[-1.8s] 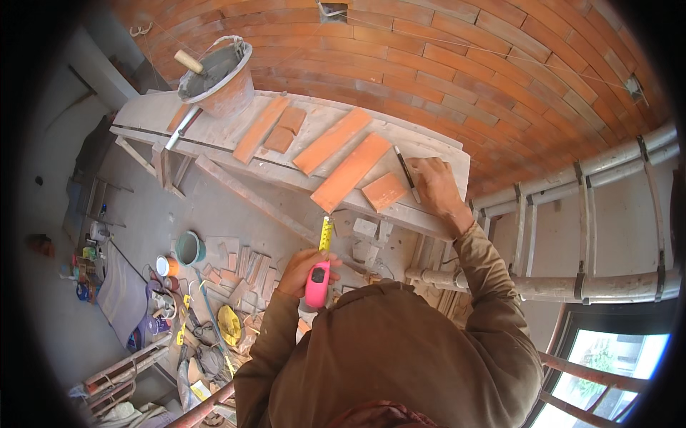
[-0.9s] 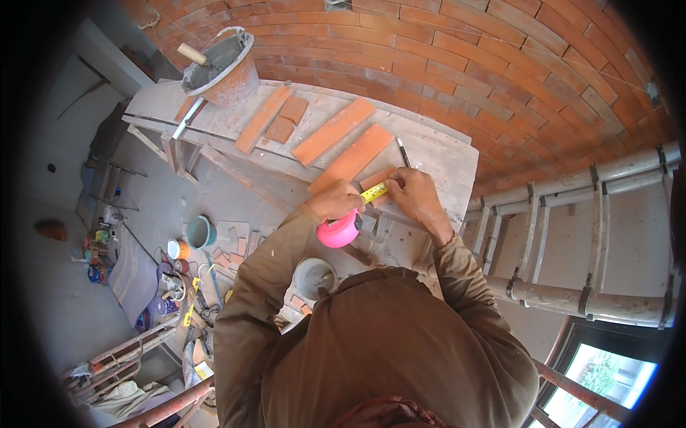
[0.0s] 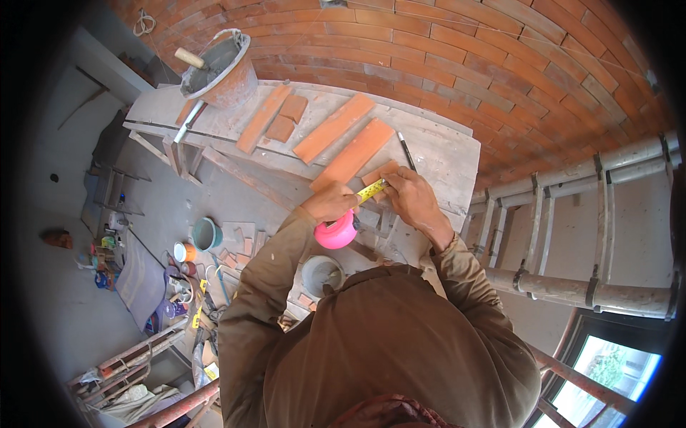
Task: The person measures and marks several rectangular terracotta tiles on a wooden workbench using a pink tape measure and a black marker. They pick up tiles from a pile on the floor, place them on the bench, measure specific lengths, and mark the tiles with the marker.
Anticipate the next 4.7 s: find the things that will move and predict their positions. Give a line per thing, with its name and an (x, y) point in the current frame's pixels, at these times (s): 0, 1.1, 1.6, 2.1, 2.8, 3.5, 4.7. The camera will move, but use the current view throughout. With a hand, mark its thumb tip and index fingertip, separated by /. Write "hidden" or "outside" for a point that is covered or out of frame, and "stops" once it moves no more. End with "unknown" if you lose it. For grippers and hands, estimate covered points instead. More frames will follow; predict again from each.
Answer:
pink tape measure: (336, 230) (343, 230) (345, 230) (350, 231) (352, 230) (351, 227) (338, 280)
left hand: (356, 199)/(351, 212) (364, 194)/(356, 209) (365, 195)/(359, 210) (370, 193)/(368, 206) (369, 194)/(369, 205) (369, 191)/(366, 202) (335, 242)/(345, 250)
right hand: (391, 189)/(387, 176) (392, 186)/(389, 175) (394, 186)/(389, 176) (395, 184)/(389, 175) (393, 186)/(389, 177) (394, 181)/(383, 174) (417, 168)/(421, 163)

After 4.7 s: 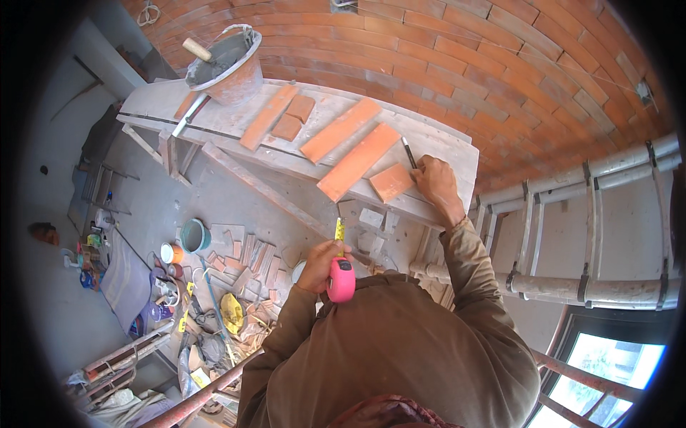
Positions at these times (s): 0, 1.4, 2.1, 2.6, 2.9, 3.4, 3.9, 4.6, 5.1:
pink tape measure: (341, 280) (343, 291) (334, 294) (333, 294) (334, 295) (331, 299) (329, 297) (332, 288) (333, 287)
black marker with white end: (411, 156) (440, 156) (425, 166) (427, 157) (404, 130) (397, 128) (414, 129) (359, 198) (344, 209)
left hand: (338, 242)/(348, 250) (346, 243)/(349, 256) (329, 250)/(334, 264) (329, 251)/(334, 264) (328, 252)/(334, 265) (322, 257)/(330, 270) (319, 254)/(328, 263) (332, 242)/(341, 245) (331, 247)/(334, 255)
right hand: (418, 171)/(422, 168) (424, 162)/(425, 162) (408, 169)/(412, 167) (410, 160)/(414, 158) (389, 134)/(392, 133) (382, 132)/(384, 130) (395, 134)/(398, 133) (343, 210)/(346, 201) (332, 224)/(333, 224)

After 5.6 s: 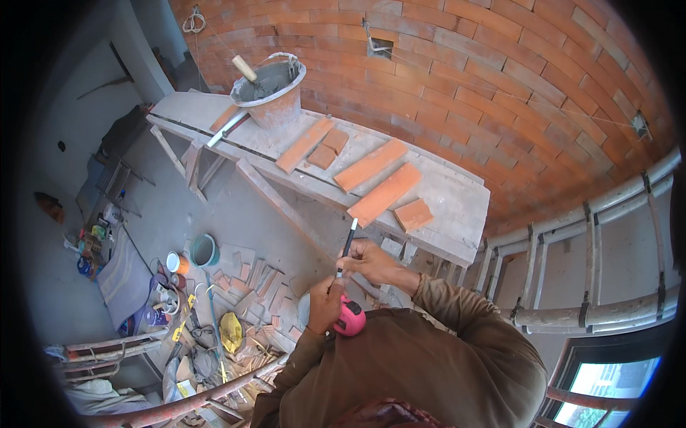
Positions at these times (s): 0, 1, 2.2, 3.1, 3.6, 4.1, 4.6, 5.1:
pink tape measure: (348, 318) (327, 330) (328, 334) (343, 302) (348, 307) (353, 313) (347, 331) (355, 321)
black marker with white end: (347, 246) (307, 263) (301, 270) (337, 251) (346, 248) (347, 240) (357, 241) (362, 240)
short square terracotta tile: (413, 215) (384, 191) (387, 197) (421, 193) stops
long terracotta tile: (384, 195) (384, 195) (393, 193) (428, 193) stops
left hand: (340, 280)/(346, 284) (309, 295)/(318, 298) (307, 302)/(317, 305) (331, 281)/(338, 285) (339, 281)/(345, 285) (336, 283)/(341, 292) (335, 294)/(339, 302) (349, 284)/(351, 286)
right hand: (339, 263)/(338, 263) (377, 210)/(403, 175) (391, 201)/(376, 189) (338, 265)/(332, 255) (341, 260)/(338, 261) (344, 245)/(344, 248) (350, 251)/(348, 251) (354, 248)/(352, 247)

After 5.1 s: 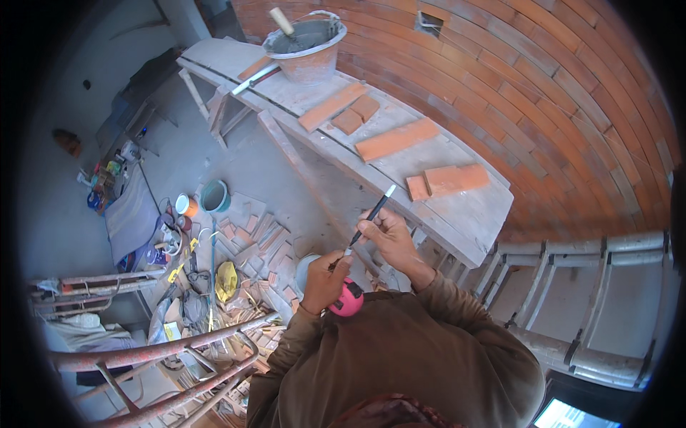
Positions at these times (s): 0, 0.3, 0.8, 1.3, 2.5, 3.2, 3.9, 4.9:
pink tape measure: (345, 299) (344, 300) (347, 303) (343, 304) (345, 297) (357, 286) (335, 287) (329, 302)
black marker with white end: (371, 216) (368, 224) (366, 233) (352, 232) (362, 224) (385, 216) (507, 180) (495, 177)
short square terracotta tile: (443, 181) (443, 181) (443, 181) (443, 181) (475, 208) stops
left hand: (348, 259)/(350, 260) (349, 260)/(349, 265) (351, 266)/(350, 272) (342, 265)/(346, 269) (351, 258)/(352, 265) (361, 253)/(361, 258) (327, 255)/(332, 260) (324, 264)/(330, 273)
right hand: (360, 223)/(359, 221) (357, 231)/(357, 230) (354, 247)/(355, 248) (363, 238)/(365, 230) (444, 220)/(469, 200) (373, 229)/(370, 233) (491, 166)/(494, 166) (478, 175)/(481, 176)

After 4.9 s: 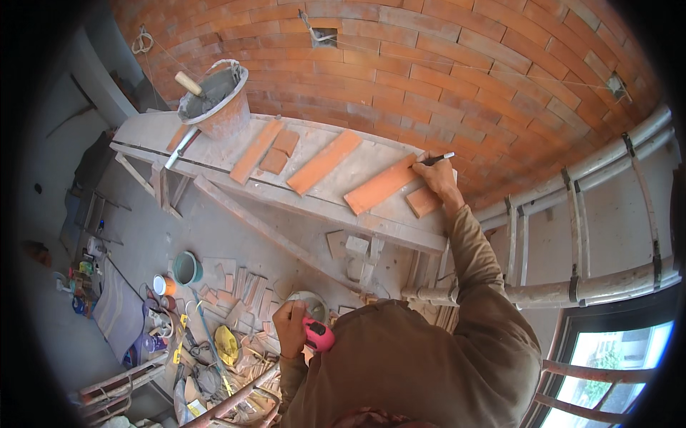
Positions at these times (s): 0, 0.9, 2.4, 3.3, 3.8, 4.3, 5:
pink tape measure: (317, 335) (320, 335) (322, 334) (323, 333) (326, 322) (326, 326) (321, 322)
black marker with white end: (433, 160) (435, 161) (453, 198) (453, 194) (357, 243) (339, 253) (325, 251)
left hand: (299, 302)/(308, 308) (302, 301)/(311, 308) (309, 299)/(316, 307) (310, 298)/(317, 306) (320, 285)/(322, 292) (325, 291)/(325, 293) (317, 287)/(314, 286)
right hand: (416, 165)/(419, 165) (417, 164)/(421, 164) (434, 202)/(438, 203) (432, 194)/(436, 196) (339, 257)/(344, 252) (325, 274)/(331, 270) (313, 267)/(316, 269)

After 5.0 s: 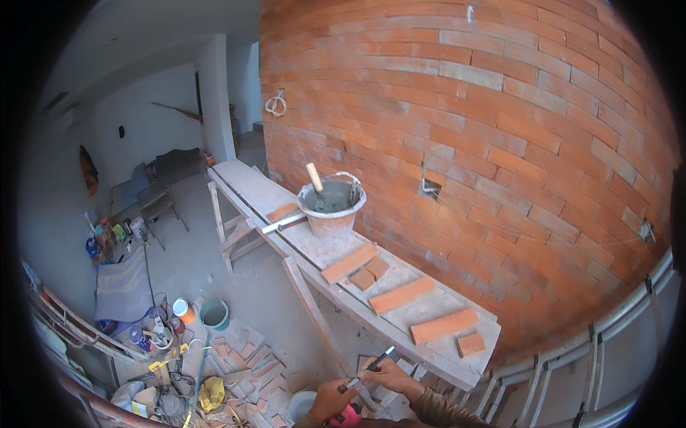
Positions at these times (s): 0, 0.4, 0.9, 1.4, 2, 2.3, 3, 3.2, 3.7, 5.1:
black marker with white end: (376, 363) (362, 363) (345, 383) (350, 384) (382, 337) (383, 338) (379, 350) (382, 352) (379, 356) (371, 360)
left hand: (358, 388)/(353, 387) (339, 384)/(340, 386) (337, 389)/(339, 389) (346, 392)/(347, 391) (350, 401)/(354, 403) (352, 399)/(358, 404) (356, 398)/(360, 405) (357, 396)/(361, 403) (355, 392)/(358, 400) (339, 400)/(343, 406)
right hand: (361, 371)/(362, 374) (356, 372)/(355, 374) (341, 392)/(344, 396) (347, 394)/(348, 397) (373, 350)/(375, 351) (375, 353)/(377, 352) (369, 365)/(374, 366) (370, 366)/(376, 365) (366, 368)/(375, 367) (363, 373)/(367, 366)

